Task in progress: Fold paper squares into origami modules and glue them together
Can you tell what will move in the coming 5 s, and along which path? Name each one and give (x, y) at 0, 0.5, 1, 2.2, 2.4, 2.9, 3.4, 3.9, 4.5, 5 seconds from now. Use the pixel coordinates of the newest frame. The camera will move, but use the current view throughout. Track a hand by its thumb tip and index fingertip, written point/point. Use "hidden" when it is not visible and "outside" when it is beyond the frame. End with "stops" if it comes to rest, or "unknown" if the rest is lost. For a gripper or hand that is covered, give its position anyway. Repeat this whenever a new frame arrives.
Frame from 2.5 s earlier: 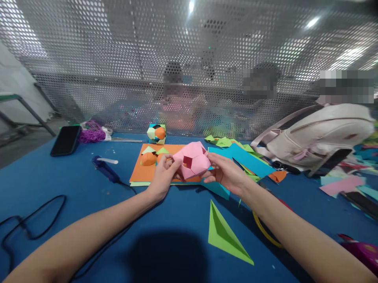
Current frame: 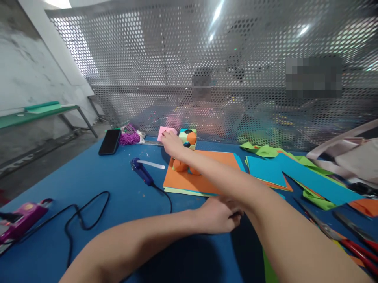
pink origami cube: (166, 135) (167, 137) (167, 136) (174, 136) stops
folded green paper square: (269, 270) hidden hidden outside outside outside (258, 258) (249, 248) outside outside
left hand: (237, 217)/(245, 218) (240, 218)/(248, 213) (238, 217)/(246, 217) (246, 218)/(249, 221) (262, 244)/(263, 241) (268, 267)/(262, 265) (290, 266)/(284, 265) (281, 255)/(279, 261) outside (262, 220)/(246, 198)
right hand: (165, 140)/(161, 139) (166, 135)/(165, 133) (167, 134)/(165, 130) outside/(283, 249) outside/(284, 251) outside/(284, 261) outside outside outside outside

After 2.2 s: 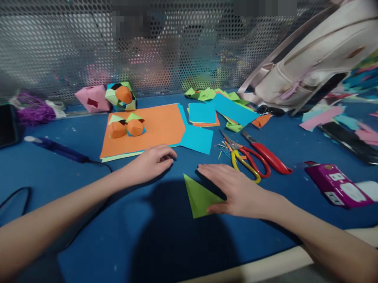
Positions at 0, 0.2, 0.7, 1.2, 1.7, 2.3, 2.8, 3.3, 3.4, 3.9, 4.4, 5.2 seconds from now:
folded green paper square: (201, 198) (201, 200) (204, 199) (198, 182) (193, 179) (207, 202) (208, 198) (201, 210) (200, 213) (198, 196) (196, 181) (190, 181)
left hand: (172, 160)/(177, 162) (181, 174)/(186, 171) (188, 186)/(184, 187) (192, 180)/(193, 181) (190, 176)/(189, 180) (203, 188)/(207, 196) (170, 158)/(165, 145) (207, 193)/(207, 197) (207, 193)/(206, 200) (192, 174)/(197, 182) (178, 164)/(186, 164) (186, 170)/(185, 174)
right hand: (206, 211)/(197, 171) (210, 214)/(197, 172) (213, 215)/(198, 178) (211, 189)/(219, 195) (215, 184)/(211, 185) (209, 193)/(216, 202) (209, 188)/(222, 200) (205, 196)/(211, 207) (205, 196)/(212, 208) (207, 186)/(220, 198) (210, 178)/(223, 190) (208, 192)/(205, 188)

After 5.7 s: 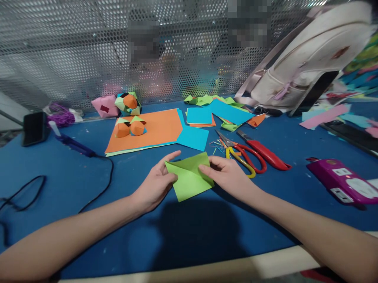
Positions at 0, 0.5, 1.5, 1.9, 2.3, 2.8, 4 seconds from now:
folded green paper square: (190, 177) (191, 176) (185, 171) (184, 171) (179, 177) (177, 179) (186, 187)
left hand: (182, 178)/(181, 152) (186, 175)/(186, 158) (183, 170)/(185, 155) (177, 162)/(184, 159) (170, 161)/(184, 156) (177, 170)/(181, 155) (184, 165)/(185, 170)
right hand: (199, 167)/(202, 172) (200, 161)/(200, 169) (201, 161)/(203, 171) (196, 174)/(196, 170) (199, 179)/(190, 178) (197, 190)/(183, 184) (192, 176)/(195, 185)

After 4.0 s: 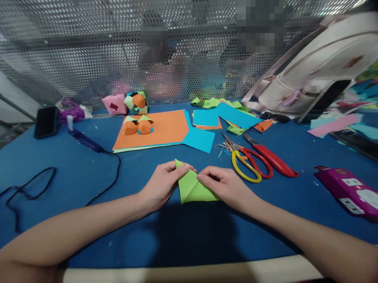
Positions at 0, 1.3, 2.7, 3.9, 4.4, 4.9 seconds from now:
folded green paper square: (193, 186) (196, 188) (194, 192) (204, 182) (205, 181) (204, 178)
left hand: (191, 164)/(192, 170) (189, 165)/(192, 166) (191, 167)/(192, 178) (182, 170)/(183, 167) (183, 173)/(186, 169) (183, 173)/(187, 170)
right hand: (199, 176)/(201, 186) (201, 177)/(206, 188) (198, 178)/(204, 191) (207, 174)/(209, 178) stops

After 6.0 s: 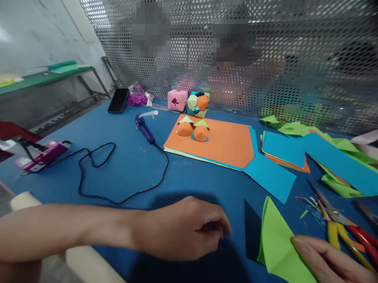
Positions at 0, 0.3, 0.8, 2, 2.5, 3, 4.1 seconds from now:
folded green paper square: hidden hidden hidden (200, 220) (213, 193) (215, 164) (183, 182)
left hand: (215, 236)/(233, 244) (163, 220)/(180, 225) (135, 185)/(145, 183) (193, 183)/(194, 199) (110, 122)/(108, 125) (109, 116)/(102, 113) unknown

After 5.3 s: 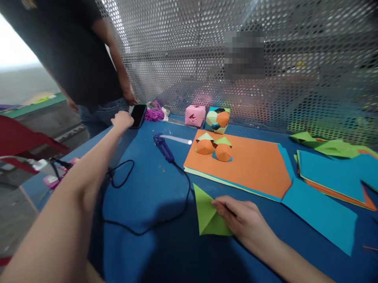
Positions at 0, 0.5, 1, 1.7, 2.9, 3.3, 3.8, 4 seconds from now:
folded green paper square: (210, 214) (209, 215) (209, 216) (214, 221) (233, 243) (239, 246) (247, 251) (248, 248)
right hand: (215, 203)/(213, 213) (215, 204)/(214, 215) (215, 205)/(213, 214) (219, 205)/(217, 217) (264, 267)/(251, 231) (260, 244)/(245, 242) (262, 248)/(249, 238) (258, 253)/(252, 239)

